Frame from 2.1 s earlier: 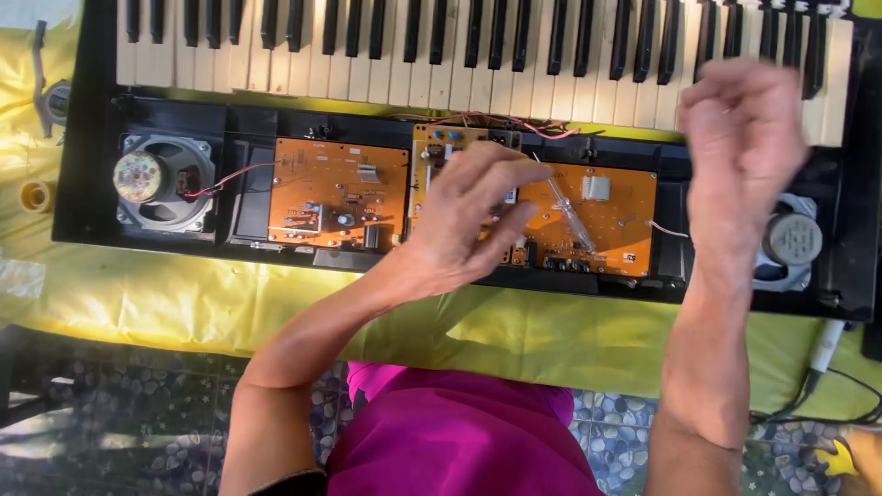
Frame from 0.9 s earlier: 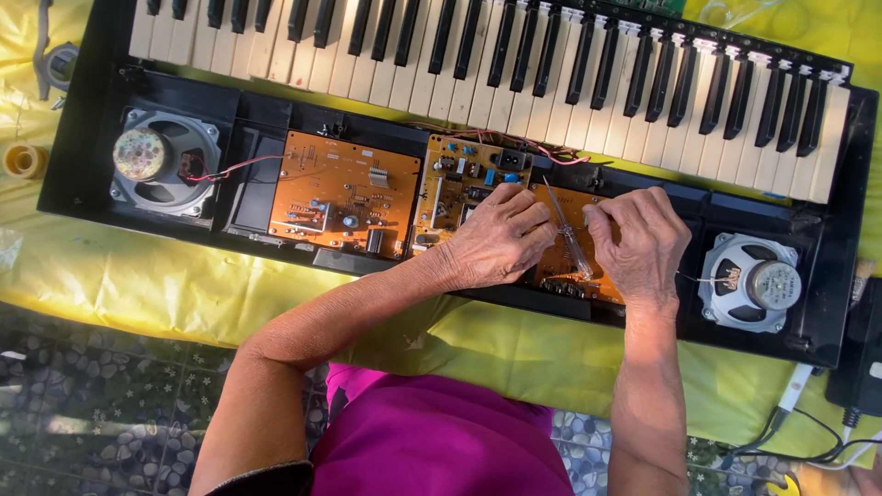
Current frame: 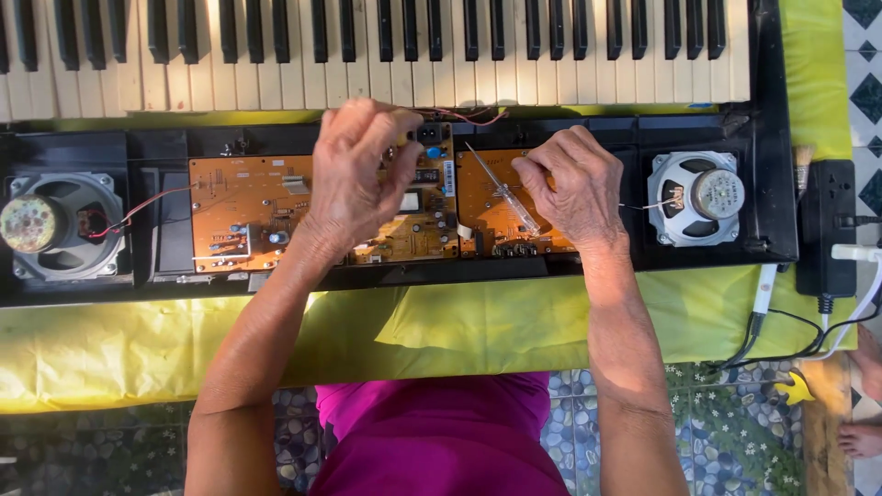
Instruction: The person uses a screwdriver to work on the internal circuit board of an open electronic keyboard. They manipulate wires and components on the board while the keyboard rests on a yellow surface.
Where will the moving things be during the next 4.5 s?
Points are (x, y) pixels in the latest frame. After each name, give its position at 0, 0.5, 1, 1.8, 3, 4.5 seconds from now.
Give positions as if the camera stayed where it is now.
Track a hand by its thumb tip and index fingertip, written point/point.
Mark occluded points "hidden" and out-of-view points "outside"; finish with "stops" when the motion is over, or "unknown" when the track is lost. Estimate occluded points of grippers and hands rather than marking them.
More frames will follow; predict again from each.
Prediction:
clear-handled tester screwdriver with brass cap: (507, 194) (497, 184) (499, 193) (517, 184) (496, 186) (493, 180)
left hand: (407, 140)/(414, 135) (397, 157)/(395, 145) (391, 160)/(390, 149) (385, 157)/(384, 153) (398, 159)/(399, 149) (443, 192)/(444, 180)
right hand: (513, 159)/(532, 169) (494, 180)/(513, 182) (487, 196)/(508, 198) (506, 188)/(521, 195) (491, 193)/(513, 192) (475, 181)/(482, 172)

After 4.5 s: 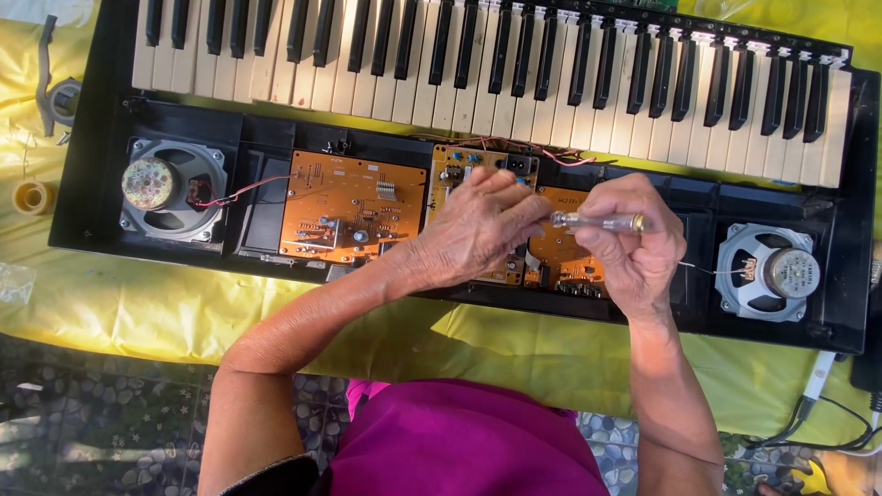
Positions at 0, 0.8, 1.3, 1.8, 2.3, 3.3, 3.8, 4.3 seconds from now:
clear-handled tester screwdriver with brass cap: (590, 220) (609, 204) (605, 196) (597, 191) (603, 194) (616, 203) (615, 204) (599, 170)
left hand: (544, 224)/(545, 213) (562, 331)/(564, 319) (554, 337)/(579, 322) (558, 343)/(573, 330) (559, 341)/(568, 329) (557, 338)/(560, 332) stops
right hand: (584, 221)/(591, 214) (579, 185)/(586, 179) (581, 186)/(594, 179) (579, 184)/(601, 171) (578, 180)/(597, 173) (584, 180)/(608, 172) (583, 181)/(604, 174) (580, 163)/(593, 160)

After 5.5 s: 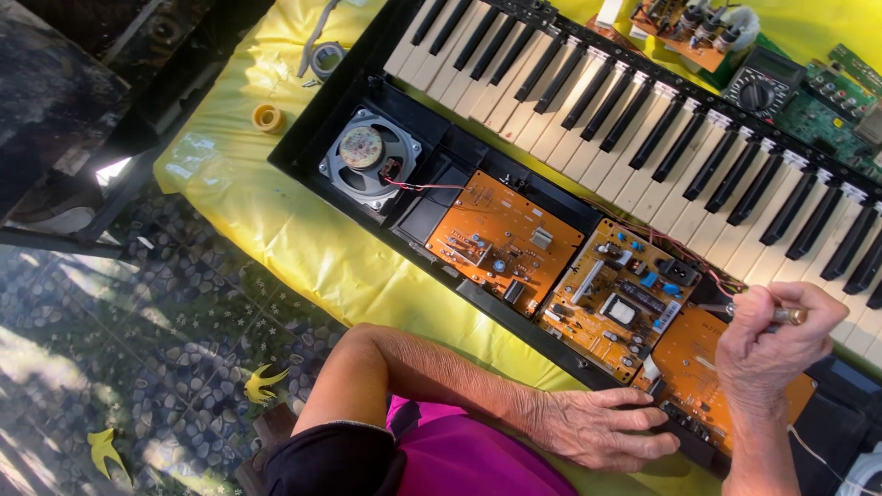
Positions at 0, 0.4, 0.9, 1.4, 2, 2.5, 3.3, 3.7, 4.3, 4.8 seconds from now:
clear-handled tester screwdriver with brass cap: (755, 313) (761, 313) (767, 317) (766, 315) (770, 315) (775, 305) (784, 312) (777, 311) (759, 286) (764, 284)
left hand: (644, 465)/(664, 447) (639, 457)/(676, 448) (641, 460)/(682, 451) (640, 461)/(680, 449) (639, 461)/(671, 448) (642, 457)/(651, 454) (651, 460)/(663, 454) (659, 460)/(669, 453) stops
right hand: (774, 294)/(785, 296) (783, 297)/(794, 294) (791, 298)/(798, 293) (790, 299)/(783, 306) (779, 294)/(792, 295) (792, 285)/(817, 290) (766, 287)/(796, 289) (757, 287)/(785, 290) (737, 277)/(761, 272) (738, 277)/(770, 264)

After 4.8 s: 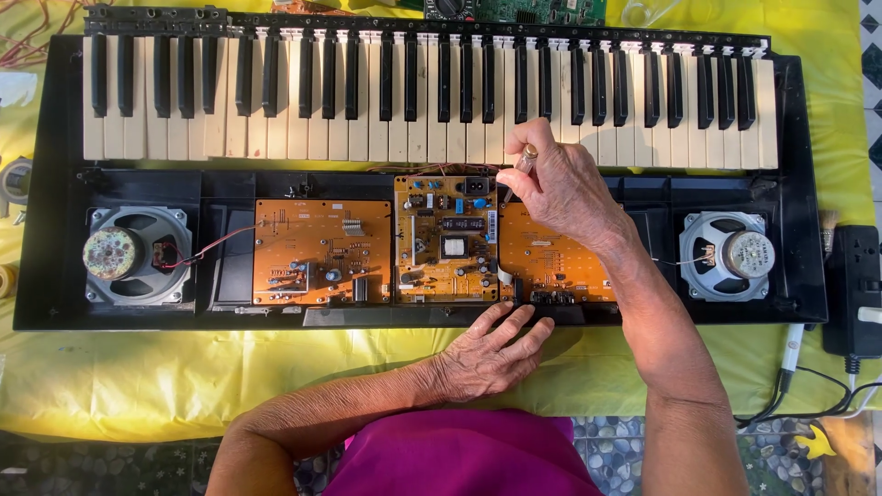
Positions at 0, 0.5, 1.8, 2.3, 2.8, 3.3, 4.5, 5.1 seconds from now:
left hand: (542, 353)/(539, 343) (536, 339)/(547, 326) (515, 189)/(498, 195) (518, 197)/(501, 194) (521, 196)/(498, 194) (525, 195)/(508, 194) (532, 202)/(513, 198) (525, 199)/(523, 182)
right hand: (504, 172)/(515, 150) (504, 180)/(508, 159) (500, 177)/(519, 157) (508, 184)/(499, 158) (501, 186)/(511, 160) (502, 182)/(508, 164) (524, 191)/(530, 171) (530, 183)/(518, 173)

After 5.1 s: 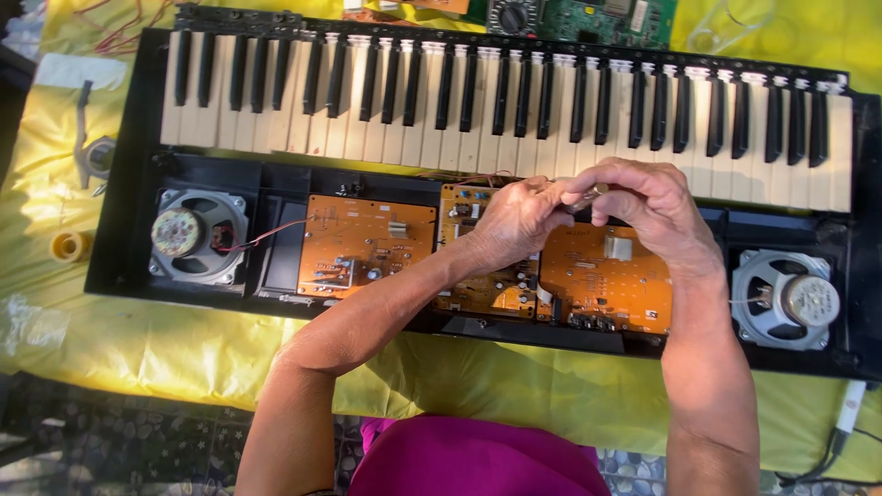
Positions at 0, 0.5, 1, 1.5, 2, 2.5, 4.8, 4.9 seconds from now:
clear-handled tester screwdriver with brass cap: (586, 198) (577, 200) (572, 216) (571, 208) (584, 196) (581, 191) (439, 182) (395, 188)
left hand: (572, 221)/(573, 203) (573, 217)/(564, 199) (568, 223)/(571, 199) (567, 221)/(582, 185) (571, 213)/(559, 213) (560, 220)/(551, 207) unknown
right hand: (585, 206)/(573, 194) (572, 214)/(594, 183) (577, 233)/(572, 209) (579, 216)/(562, 191) (561, 210)/(587, 190) (562, 194)/(575, 183) (443, 185)/(439, 173) (396, 195)/(391, 182)

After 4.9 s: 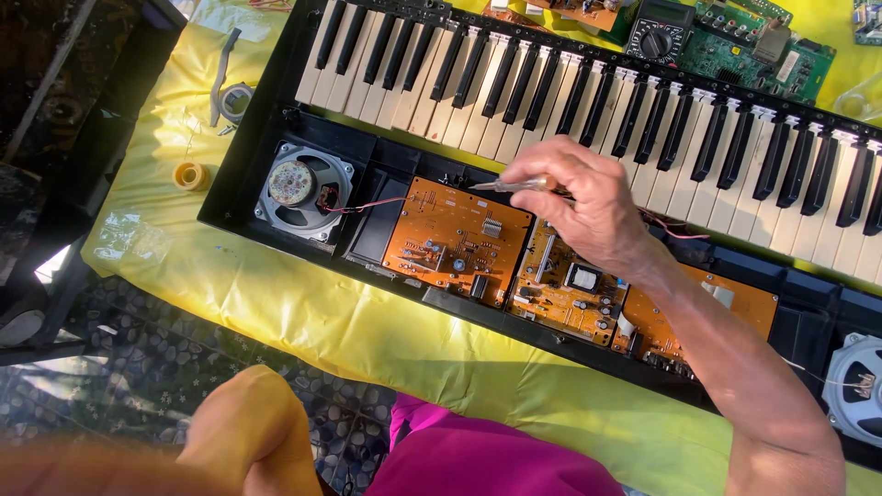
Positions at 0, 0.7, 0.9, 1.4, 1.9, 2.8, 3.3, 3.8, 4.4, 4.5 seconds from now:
clear-handled tester screwdriver with brass cap: (518, 185) (462, 186) (457, 185) (452, 174) (451, 172) (457, 177) (450, 173) (456, 168) (477, 166) (474, 165)
left hand: (262, 279)/(304, 155) (439, 185)/(435, 184) (443, 182)/(437, 184) (443, 176)/(441, 181) (441, 179)/(442, 177) (429, 179)/(428, 183) (430, 179)/(428, 182) (436, 179)/(429, 178) stops
right hand: (518, 192)/(514, 179) (449, 194)/(447, 181) (446, 195)/(441, 180) (448, 181)/(442, 169) (443, 173)/(441, 162) (446, 177)/(445, 167) (439, 175)/(436, 164) (446, 174)/(444, 162) (464, 174)/(463, 162) (465, 172)/(464, 159)

